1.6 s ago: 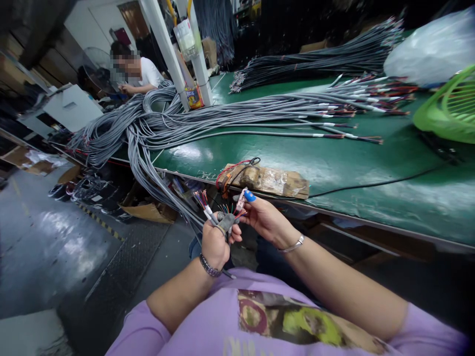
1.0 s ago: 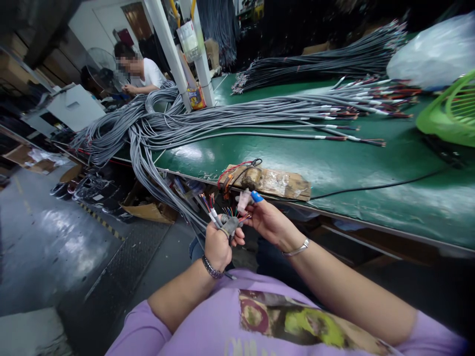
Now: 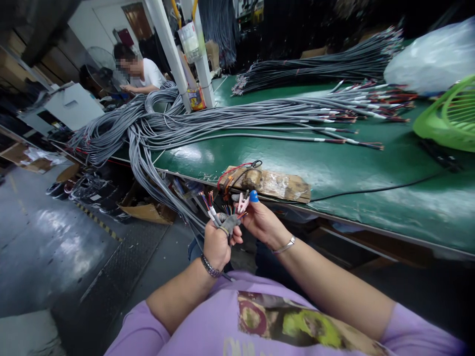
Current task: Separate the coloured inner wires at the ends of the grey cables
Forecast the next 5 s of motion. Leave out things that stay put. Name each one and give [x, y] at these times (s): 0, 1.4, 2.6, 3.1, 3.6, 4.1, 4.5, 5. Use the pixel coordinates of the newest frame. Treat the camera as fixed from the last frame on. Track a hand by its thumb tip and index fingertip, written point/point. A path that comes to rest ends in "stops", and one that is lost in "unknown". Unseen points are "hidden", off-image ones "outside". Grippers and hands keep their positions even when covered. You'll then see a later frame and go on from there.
right hand: [252, 190]/[239, 201] [252, 191]/[240, 204] [240, 226]/[245, 230] [250, 194]/[240, 203] [250, 194]/[243, 203] [253, 192]/[242, 202] [248, 197]/[243, 203] [251, 195]/[239, 202]

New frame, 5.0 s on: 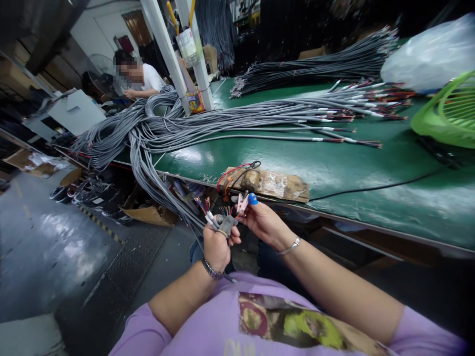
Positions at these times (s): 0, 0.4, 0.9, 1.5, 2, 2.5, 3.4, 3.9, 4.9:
bunch of grey cables with coloured wire ends: [211, 220] [215, 220] [217, 219] [213, 229] stops
left hand: [232, 216]/[231, 225] [235, 216]/[233, 227] [237, 215]/[233, 224] [233, 225]/[230, 234] [235, 226]/[233, 235] [236, 226]/[233, 238] [234, 227]/[232, 237] stops
right hand: [250, 196]/[238, 203] [248, 195]/[241, 202] [248, 195]/[242, 204] [240, 226]/[240, 226] [253, 210]/[254, 213] [238, 227]/[242, 229] [244, 224]/[243, 225] [241, 230]/[242, 231] [236, 224]/[239, 228]

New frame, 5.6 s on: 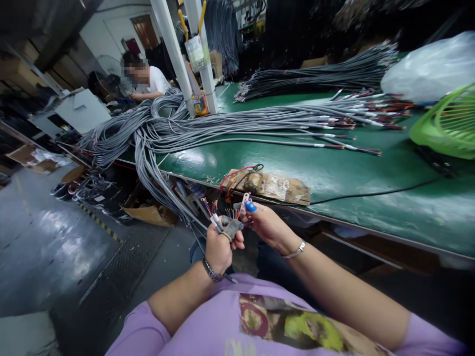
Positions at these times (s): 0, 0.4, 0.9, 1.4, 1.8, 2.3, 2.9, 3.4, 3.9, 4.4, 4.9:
bunch of grey cables with coloured wire ends: [215, 222] [216, 218] [220, 218] [215, 223] [215, 228] [211, 227] [216, 223] [201, 217] [211, 171] [213, 164] [213, 166]
left hand: [237, 219]/[235, 229] [237, 215]/[235, 225] [242, 217]/[238, 227] [237, 220]/[235, 228] [238, 227]/[235, 232] [240, 232]/[239, 226] [242, 223]/[241, 219] [221, 210]/[223, 211] [219, 171]/[220, 172] stops
right hand: [247, 202]/[243, 211] [253, 197]/[249, 209] [251, 193]/[245, 204] [256, 208]/[248, 217] [245, 227]/[246, 231] [254, 198]/[244, 209] [254, 192]/[240, 203] [255, 208]/[249, 219] [210, 262]/[197, 249] [189, 247]/[200, 255] [193, 249]/[207, 258]

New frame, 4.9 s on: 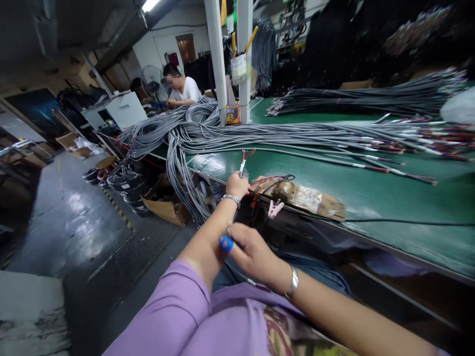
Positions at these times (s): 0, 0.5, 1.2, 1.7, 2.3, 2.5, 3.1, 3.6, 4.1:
bunch of grey cables with coloured wire ends: [242, 169] [241, 168] [239, 167] [229, 188] [247, 256] [252, 258] [254, 253] [248, 246] [259, 256]
left hand: [247, 176]/[248, 178] [247, 175]/[248, 177] [244, 177]/[246, 177] [241, 190]/[243, 194] [269, 270]/[271, 271] [270, 270]/[273, 274] [273, 257]/[270, 260] [266, 252]/[258, 257] [272, 268]/[266, 270]
right hand: [224, 237]/[234, 249] [225, 241]/[239, 251] [238, 257]/[252, 268] [247, 271]/[260, 281] [258, 253]/[255, 245] [266, 248]/[264, 248] [271, 251]/[278, 261] [271, 251]/[272, 253] [264, 250]/[269, 255]

